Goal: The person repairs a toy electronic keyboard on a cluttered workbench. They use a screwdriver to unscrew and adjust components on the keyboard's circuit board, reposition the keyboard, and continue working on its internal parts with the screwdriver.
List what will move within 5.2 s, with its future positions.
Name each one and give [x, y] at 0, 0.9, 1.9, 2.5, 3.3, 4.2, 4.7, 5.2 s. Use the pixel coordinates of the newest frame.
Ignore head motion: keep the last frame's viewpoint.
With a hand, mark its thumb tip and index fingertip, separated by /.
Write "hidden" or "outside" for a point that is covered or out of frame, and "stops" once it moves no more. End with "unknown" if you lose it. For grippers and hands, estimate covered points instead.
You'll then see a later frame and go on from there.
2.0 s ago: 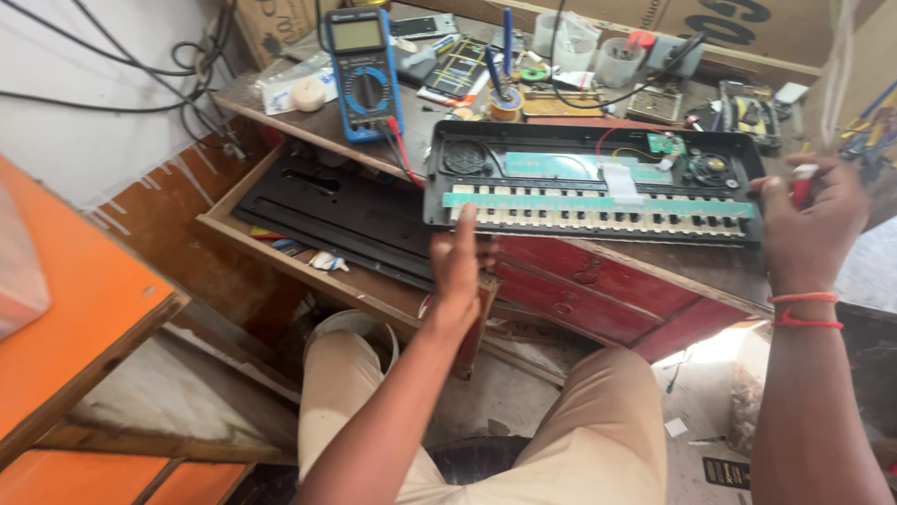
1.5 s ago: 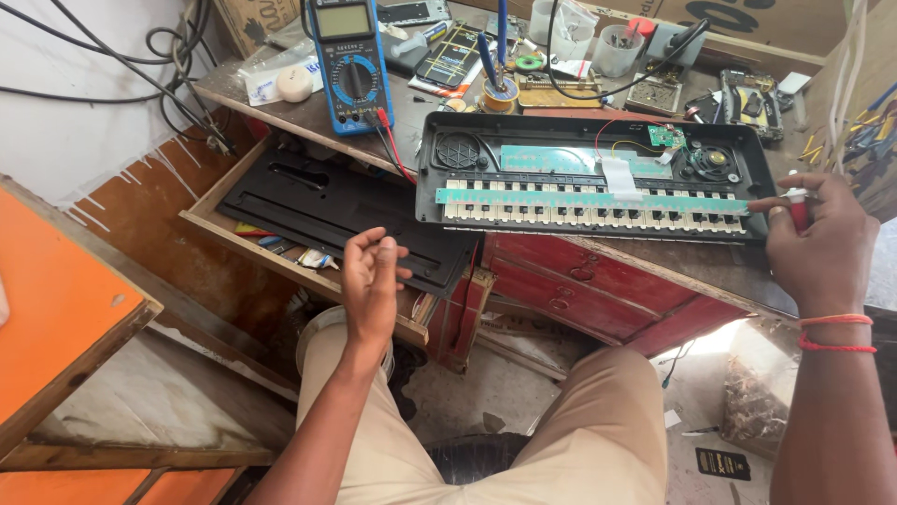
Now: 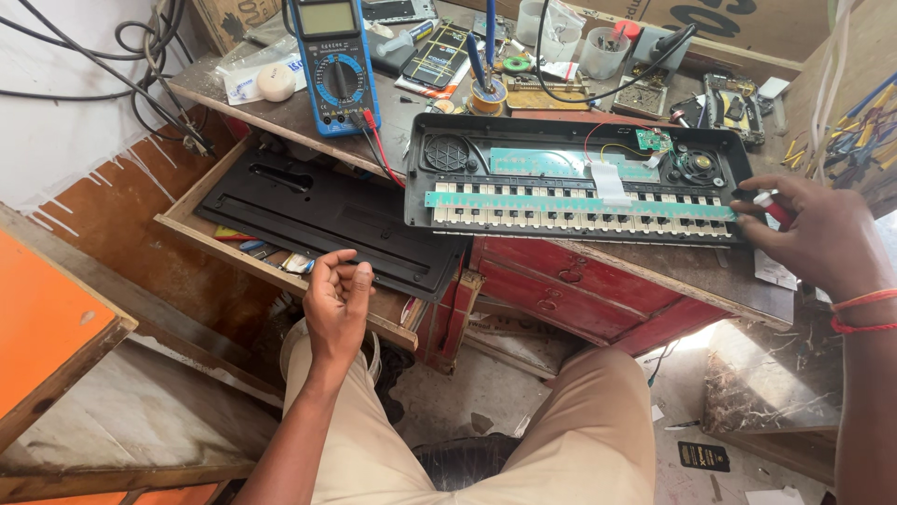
red screwdriver with white cap: [775, 210] [773, 212] [773, 207] [768, 200] [770, 205] [763, 212] [773, 222] [753, 225]
left hand: [367, 268]/[355, 255] [366, 270]/[353, 258] [377, 297]/[372, 289] [384, 303]/[384, 290] [382, 294]/[378, 289] [377, 295]/[366, 295] [401, 261]/[399, 254] [613, 203]/[621, 199]
right hand: [742, 224]/[750, 188] [735, 216]/[750, 197] [745, 212]/[743, 193] [738, 203]/[734, 188] [737, 202]/[735, 190] [738, 218]/[737, 203] [731, 221]/[741, 204] [716, 225]/[727, 202]

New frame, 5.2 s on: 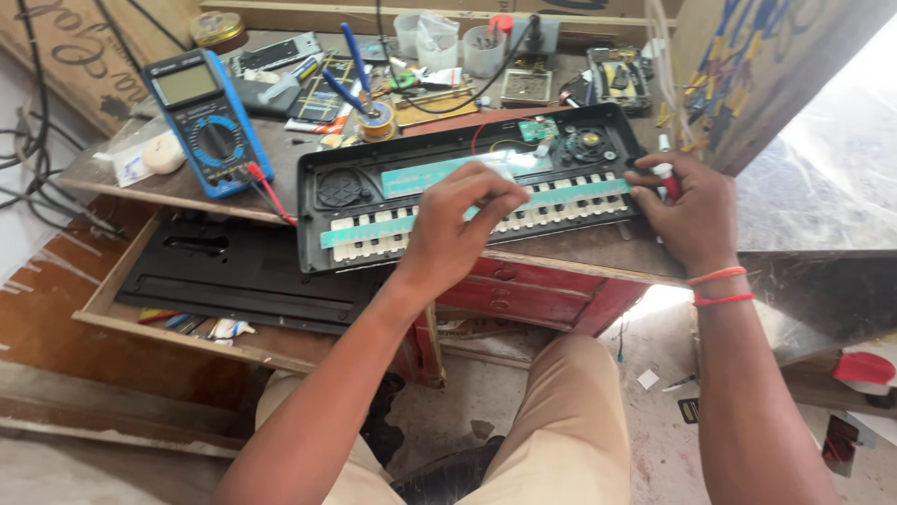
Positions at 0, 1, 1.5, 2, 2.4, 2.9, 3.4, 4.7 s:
left hand: [515, 200]/[522, 194] [617, 190]/[630, 130] [627, 185]/[655, 134] [635, 187]/[661, 153] [632, 188]/[660, 157] [614, 189]/[638, 140] [625, 190]/[641, 142] [629, 181]/[654, 143]
right hand: [637, 192]/[641, 167] [634, 199]/[645, 165] [636, 200]/[649, 168] [636, 199]/[654, 168] [635, 197]/[654, 169] [636, 198]/[638, 187] [638, 193]/[642, 185] [651, 195]/[651, 185]

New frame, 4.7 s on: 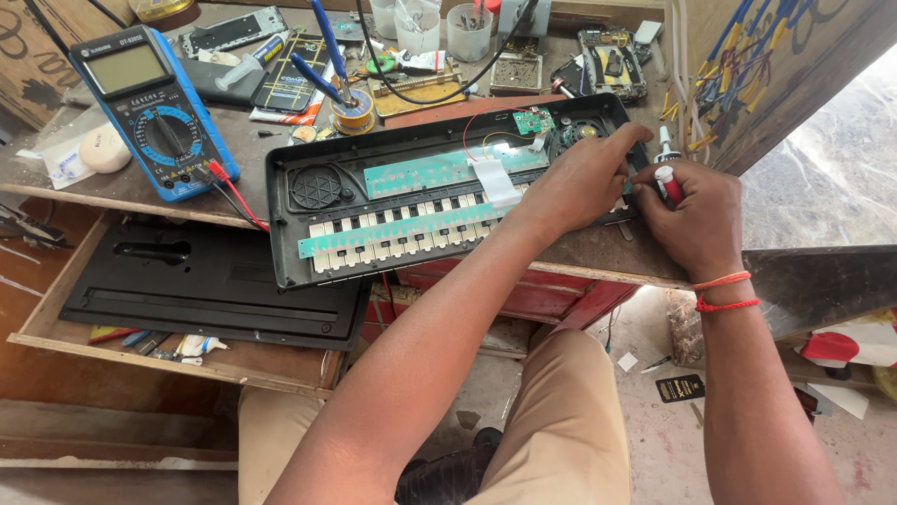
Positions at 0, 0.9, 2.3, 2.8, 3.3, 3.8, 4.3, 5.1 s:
red screwdriver with white cap: [671, 188] [674, 188] [665, 191] [700, 181] [720, 188] [704, 218] [705, 223] [689, 208]
left hand: [620, 173]/[647, 133] [631, 194]/[639, 145] [618, 184]/[630, 158] [613, 192]/[614, 172] [618, 192]/[621, 180] [623, 203]/[626, 188] stops
right hand: [643, 187]/[643, 177] [647, 186]/[645, 176] [643, 189]/[635, 172] [664, 172]/[668, 166] [680, 192]/[680, 192] [683, 236]/[663, 212] [697, 241]/[660, 212] [671, 221]/[675, 204]

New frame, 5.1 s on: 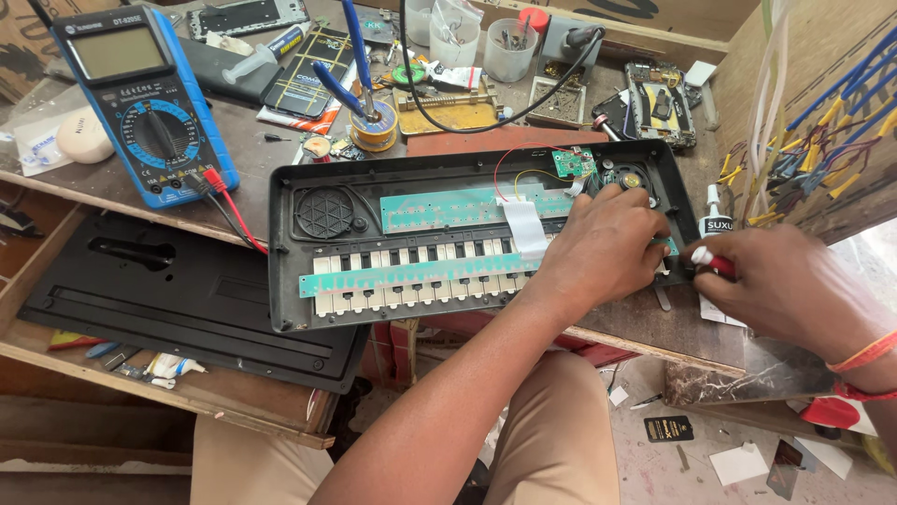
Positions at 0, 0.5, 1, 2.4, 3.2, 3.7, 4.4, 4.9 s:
red screwdriver with white cap: [718, 264] [728, 257] [731, 231] [659, 230] [716, 252] [706, 246] [709, 252] [704, 254]
long green circuit board strip: [489, 264] [491, 262] [486, 258] [460, 255] [475, 253] stops
left hand: [658, 252]/[661, 237] [659, 250]/[661, 236] [656, 257]/[647, 235] [638, 244]/[633, 222] [641, 246]/[637, 226] [641, 242]/[637, 223] stops
right hand: [697, 275]/[703, 257] [711, 273]/[698, 244] [699, 243]/[705, 227] [659, 238]/[653, 223] [680, 245]/[686, 235] [673, 237]/[676, 230] [678, 237]/[679, 231] [673, 241]/[673, 234]

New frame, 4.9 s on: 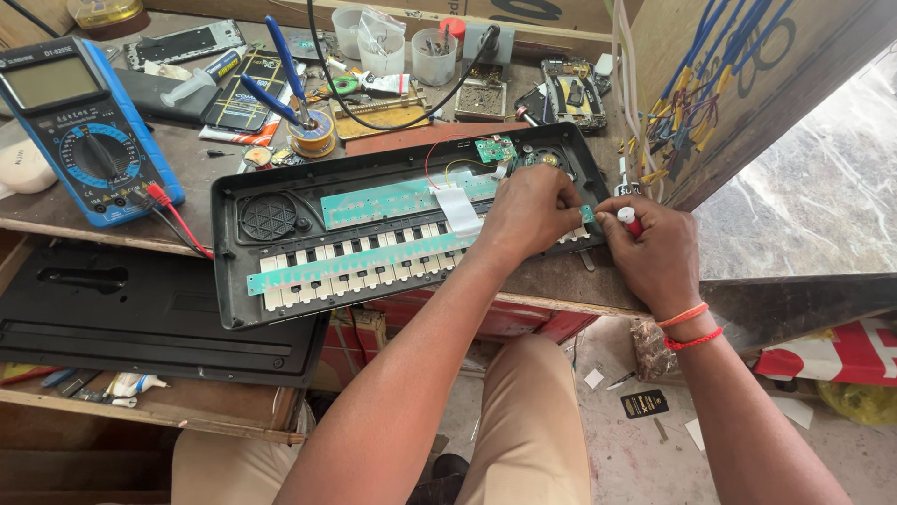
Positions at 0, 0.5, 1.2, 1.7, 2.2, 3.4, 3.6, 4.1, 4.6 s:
red screwdriver with white cap: [632, 224] [630, 224] [630, 223] [636, 205] [637, 194] [625, 167] [628, 168] [626, 169] [639, 175]
long green circuit board strip: [423, 247] [424, 247] [425, 245] [434, 243] [438, 238] [444, 227] stops
left hand: [577, 217]/[573, 207] [578, 219]/[573, 207] [582, 216]/[574, 207] [584, 228]/[579, 202] [590, 221]/[581, 199] [598, 209]/[590, 190] [596, 209]/[590, 192] [597, 200]/[589, 192] [591, 201]/[589, 188]
right hand: [604, 216]/[603, 210] [602, 216]/[602, 209] [599, 220]/[602, 211] [606, 214]/[607, 207] [609, 207]/[613, 197] [617, 190]/[630, 177] [617, 191]/[622, 178] [617, 193]/[617, 180] [619, 188]/[629, 183]

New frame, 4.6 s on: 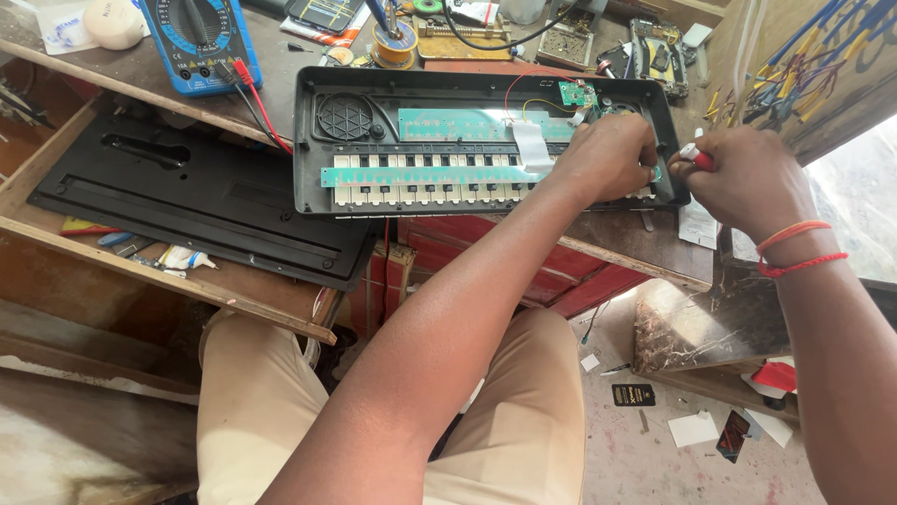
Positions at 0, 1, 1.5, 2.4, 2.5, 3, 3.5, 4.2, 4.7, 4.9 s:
red screwdriver with white cap: [701, 159] [755, 108] [750, 142] [732, 158] [731, 159] [717, 155] [709, 160] [712, 163] [718, 156] [710, 157]
long green circuit board strip: [491, 175] [494, 178] [489, 184] [479, 192] [479, 192] [480, 193] stops
left hand: [645, 176]/[644, 164] [643, 177]/[647, 165] [643, 180]/[646, 172] [638, 189]/[641, 180] stops
right hand: [677, 168]/[687, 165] [746, 124]/[739, 103] [760, 134]/[814, 133] [730, 152]/[783, 145] [730, 153]/[783, 148] [704, 141]/[764, 141] [700, 147]/[757, 145] [711, 140]/[754, 151] [724, 139]/[768, 143] [725, 142]/[757, 148]

